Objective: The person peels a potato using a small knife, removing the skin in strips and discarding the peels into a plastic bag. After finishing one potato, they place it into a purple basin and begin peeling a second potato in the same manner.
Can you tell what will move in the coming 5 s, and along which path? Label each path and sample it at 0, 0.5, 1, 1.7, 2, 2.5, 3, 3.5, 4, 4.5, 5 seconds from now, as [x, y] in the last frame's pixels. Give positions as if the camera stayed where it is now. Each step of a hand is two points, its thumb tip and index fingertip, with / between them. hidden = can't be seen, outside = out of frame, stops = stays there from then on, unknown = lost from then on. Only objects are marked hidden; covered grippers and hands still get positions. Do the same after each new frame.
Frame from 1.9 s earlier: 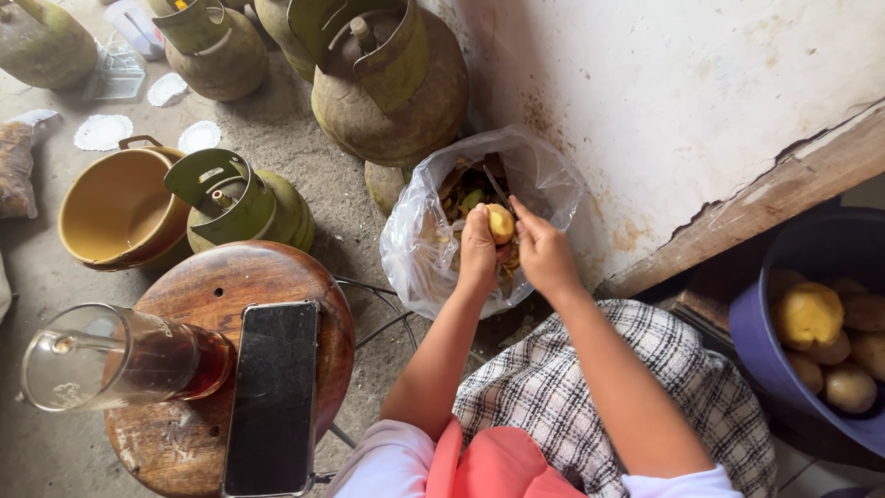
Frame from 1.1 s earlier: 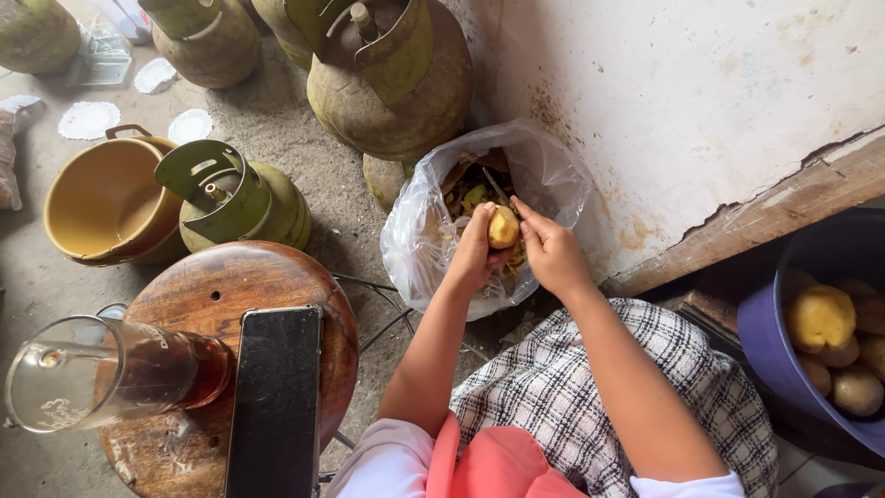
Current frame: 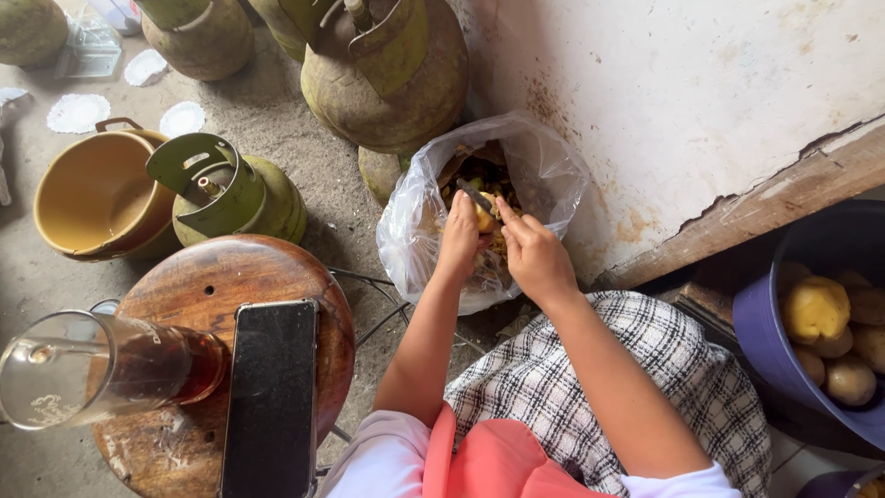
yellow potato: [484, 212] [479, 214] [481, 218] [464, 203] [466, 204] [489, 216] [473, 207] [482, 212] [478, 213] [488, 217] [464, 211]
small knife: [487, 208] [486, 212] [488, 207] [467, 212] [467, 219] [492, 192] [479, 209] [485, 203] [486, 212] [494, 195] [488, 192]
left hand: [464, 192]/[482, 199] [456, 193]/[480, 198] [463, 192]/[482, 199] [440, 188]/[467, 200] [441, 190]/[464, 198] [470, 198]/[487, 207] [455, 193]/[474, 196] [468, 194]/[478, 201] [458, 195]/[478, 200] [472, 197]/[489, 201] [433, 188]/[460, 188]
right hand: [504, 231]/[498, 200] [504, 237]/[495, 205] [506, 230]/[498, 199] [493, 236]/[481, 199] [492, 244]/[478, 209] [506, 222]/[498, 191] [501, 236]/[490, 203] [503, 230]/[495, 199] [505, 233]/[493, 204] [509, 224]/[500, 193] [504, 219]/[498, 182]

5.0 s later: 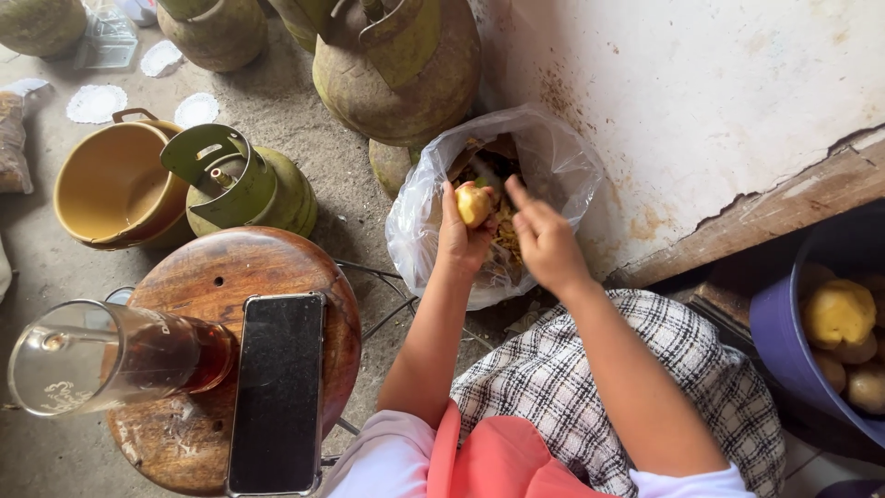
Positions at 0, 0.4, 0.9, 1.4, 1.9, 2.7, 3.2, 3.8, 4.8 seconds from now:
yellow potato: [474, 205] [478, 195] [485, 200] [486, 202] [496, 214] [496, 208] [496, 212] [496, 219] [482, 200]
small knife: [499, 185] [478, 211] [490, 200] [492, 205] [504, 198] [497, 201] [507, 200] [505, 197] [480, 203]
left hand: [444, 180]/[471, 181] [452, 178]/[476, 188] [468, 188]/[482, 191] [464, 186]/[478, 188] [486, 194]/[493, 193] [476, 191]/[494, 183] [482, 192]/[492, 191] [483, 196]/[491, 198] [463, 191]/[473, 184]
right hand: [515, 213]/[510, 175] [501, 239]/[488, 202] [509, 233]/[501, 196] [513, 235]/[503, 200] [518, 226]/[512, 195] [514, 233]/[507, 197] [523, 227]/[517, 195] [518, 223]/[511, 191] [502, 231]/[490, 198]

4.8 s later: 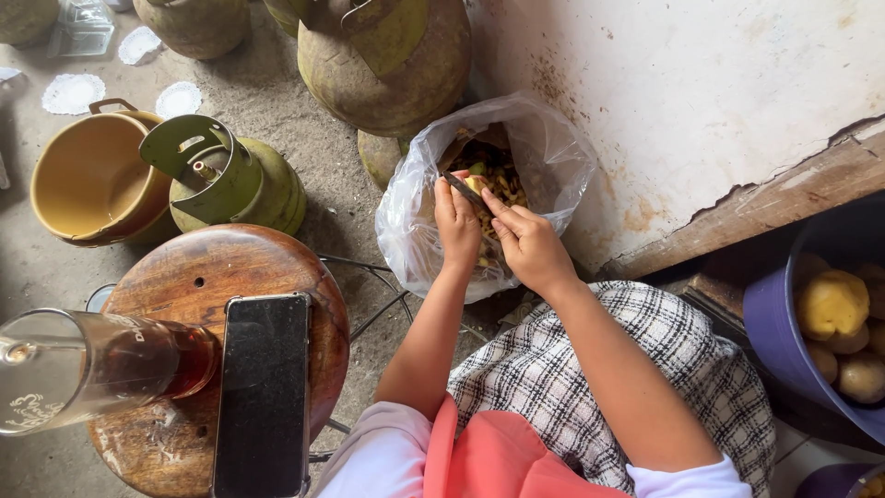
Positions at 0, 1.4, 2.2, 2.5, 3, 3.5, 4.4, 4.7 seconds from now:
small knife: [472, 195] [488, 192] [495, 184] [480, 202] [494, 193] [489, 183] [472, 203] [475, 199]
left hand: [455, 183]/[465, 175] [476, 189]/[469, 179] [468, 191]/[473, 180] [460, 188]/[462, 180] [473, 191]/[469, 184] [454, 186]/[454, 183] stops
right hand: [494, 223]/[482, 189] [502, 218]/[496, 188] [508, 214]/[501, 187] [496, 229]/[491, 196] [503, 219]/[501, 189] [497, 221]/[494, 189] [490, 229]/[482, 195] [492, 226]/[484, 192]

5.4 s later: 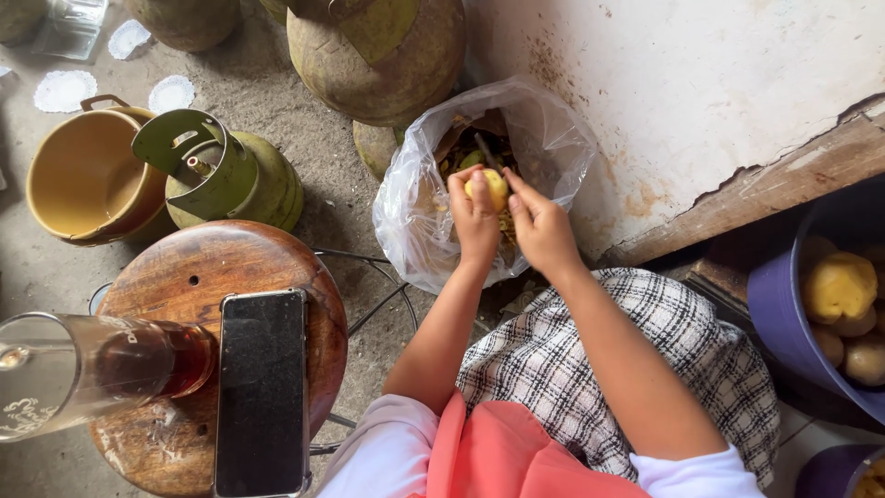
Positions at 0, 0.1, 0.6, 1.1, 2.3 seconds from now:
small knife: [495, 165] [484, 184] [478, 188] [504, 167] [474, 194]
left hand: [475, 175]/[481, 172] [460, 172]/[471, 171] [453, 175]/[465, 175] [477, 180]/[483, 181] [447, 179]/[461, 178]
right hand: [509, 196]/[504, 166] [505, 210]/[501, 178] [497, 217]/[489, 181] [514, 200]/[511, 165] [488, 217]/[481, 180]

